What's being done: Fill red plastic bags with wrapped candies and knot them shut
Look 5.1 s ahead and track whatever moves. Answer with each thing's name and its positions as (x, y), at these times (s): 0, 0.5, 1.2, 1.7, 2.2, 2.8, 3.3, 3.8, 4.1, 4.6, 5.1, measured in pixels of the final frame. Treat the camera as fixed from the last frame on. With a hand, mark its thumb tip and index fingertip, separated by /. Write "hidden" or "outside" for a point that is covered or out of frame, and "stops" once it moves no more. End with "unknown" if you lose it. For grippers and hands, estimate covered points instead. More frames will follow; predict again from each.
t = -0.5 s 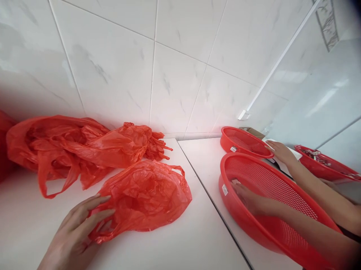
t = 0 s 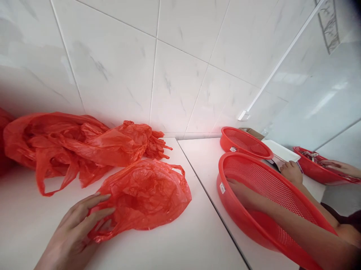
red plastic bag: (144, 197) (148, 197) (147, 198) (147, 197) (147, 198) (141, 200) (144, 200) (135, 190) (116, 167) (111, 190) (130, 211)
handful of wrapped candies: hidden (241, 174) (145, 193) (145, 193) (145, 193) (145, 193) (145, 193) (132, 184) hidden hidden hidden
left hand: (101, 219)/(113, 213) (102, 224)/(114, 216) (92, 229)/(112, 219) (98, 225)/(114, 216) (92, 228)/(113, 218) (93, 227)/(109, 223) (87, 229)/(99, 225) (51, 172)/(48, 178) outside (74, 131)/(64, 103) (141, 181)/(140, 170)

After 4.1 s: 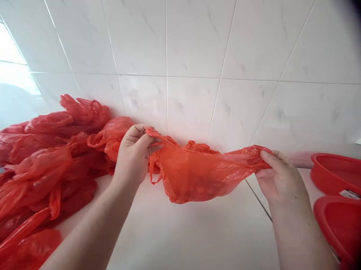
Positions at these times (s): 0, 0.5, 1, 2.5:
red plastic bag: (200, 174) (199, 189) (211, 209) (203, 202)
left hand: (155, 132)/(152, 131) (183, 148)/(181, 133) (219, 189)/(219, 180) (173, 211)/(173, 217)
right hand: (260, 152)/(266, 157) (253, 154)/(237, 156) (213, 164)/(213, 183) (220, 171)/(216, 169)

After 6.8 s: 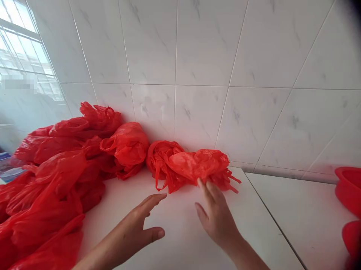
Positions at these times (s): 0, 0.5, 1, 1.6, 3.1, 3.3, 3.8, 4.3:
red plastic bag: (199, 165) (172, 234) (184, 244) (196, 214) (201, 218) (197, 216) (200, 229) (204, 247)
left hand: (160, 233)/(166, 196) (172, 220)/(175, 212) (169, 231)/(164, 210) (161, 227)/(154, 195) (155, 204)/(155, 202) (160, 214)/(155, 201) (188, 211)/(198, 200) (188, 215)/(196, 199)
right hand: (200, 204)/(199, 182) (198, 249)/(197, 257) (191, 254)/(195, 256) (235, 205)/(231, 204) (242, 198)/(236, 198) (239, 199)/(236, 194) (242, 222)/(237, 210) (230, 269)/(220, 240)

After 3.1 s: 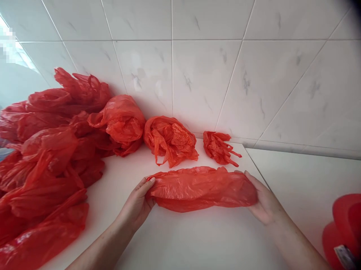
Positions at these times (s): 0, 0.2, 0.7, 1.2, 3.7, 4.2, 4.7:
red plastic bag: (200, 189) (197, 187) (200, 198) (204, 212) hidden (204, 195) (215, 201)
handful of red and yellow wrapped candies: hidden hidden hidden outside hidden hidden (333, 193)
left hand: (155, 179)/(155, 177) (160, 188)/(154, 176) (189, 184)/(199, 174) (189, 188)/(197, 173) unknown
right hand: (244, 171)/(237, 171) (241, 171)/(238, 167) (247, 193)/(242, 182) (228, 229)/(218, 206) unknown

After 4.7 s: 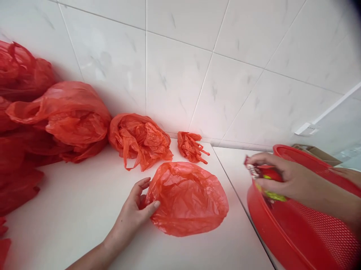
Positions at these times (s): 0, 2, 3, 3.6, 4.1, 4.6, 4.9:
red plastic bag: (187, 199) (184, 194) (184, 198) (182, 197) (180, 200) (184, 149) (180, 177)
handful of red and yellow wrapped candies: (265, 178) (178, 199) (178, 199) (178, 199) (177, 203) (182, 156) (172, 176)
red candy packet with white spots: hidden (278, 219) (260, 166) (174, 179) (172, 186) (178, 148) hidden
left hand: (157, 199)/(151, 180) (156, 202)/(153, 181) (158, 203)/(153, 181) (157, 203)/(150, 181) (144, 194)/(144, 178) (146, 126)/(140, 108) (158, 143)/(157, 128)
right hand: (258, 179)/(248, 169) (234, 172)/(233, 155) (249, 175)/(247, 171) (222, 175)/(221, 166) (205, 185)/(203, 186) (217, 153)/(218, 154) (204, 162)/(201, 160)

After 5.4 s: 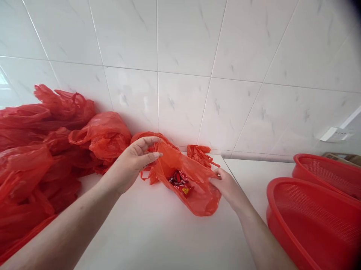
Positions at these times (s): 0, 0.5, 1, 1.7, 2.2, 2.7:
red plastic bag: (186, 180) (186, 166) (190, 168) (188, 181) (191, 197) (189, 196)
left hand: (163, 152)/(163, 141) (165, 136)/(164, 115) (168, 138)/(171, 116) (179, 145)/(177, 148) (190, 178)/(195, 170) (186, 167)/(183, 171)
right hand: (208, 177)/(209, 178) (226, 168)/(225, 160) (243, 162)/(240, 148) (214, 152)/(210, 142) (191, 166)/(194, 173) unknown

